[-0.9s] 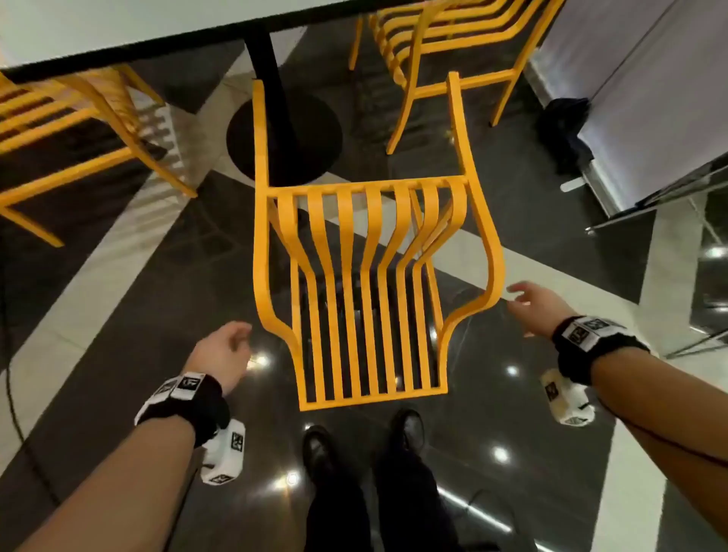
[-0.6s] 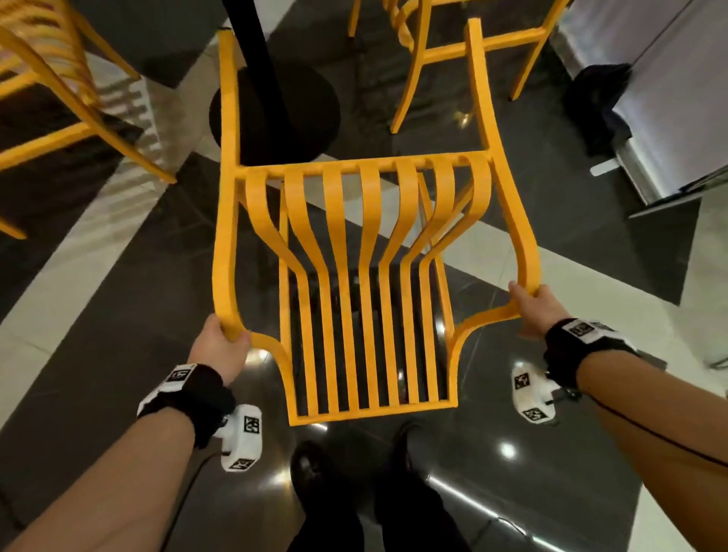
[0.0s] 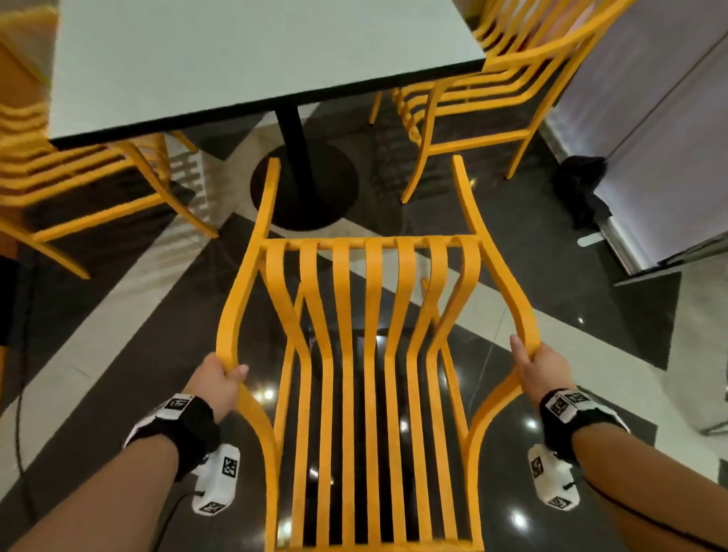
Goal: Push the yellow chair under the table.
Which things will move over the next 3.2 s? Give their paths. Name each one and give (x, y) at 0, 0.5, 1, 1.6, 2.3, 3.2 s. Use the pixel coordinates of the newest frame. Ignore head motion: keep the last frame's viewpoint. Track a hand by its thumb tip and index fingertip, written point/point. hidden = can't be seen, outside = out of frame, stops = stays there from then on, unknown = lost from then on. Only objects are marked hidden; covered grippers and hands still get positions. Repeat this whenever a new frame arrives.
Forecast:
yellow slatted armchair: (372, 353) (362, 357) (358, 354) (363, 338) (331, 316) (296, 229)
left hand: (244, 364)/(231, 376) (224, 388)/(223, 379) (225, 505)/(220, 524) (224, 507)/(221, 521) (142, 463)/(157, 503) (123, 283)/(141, 303)
right hand: (512, 335)/(519, 367) (516, 231)/(538, 257) (510, 189)/(525, 210) (547, 470)/(559, 488) (530, 337)/(537, 363) (473, 216)/(474, 211)

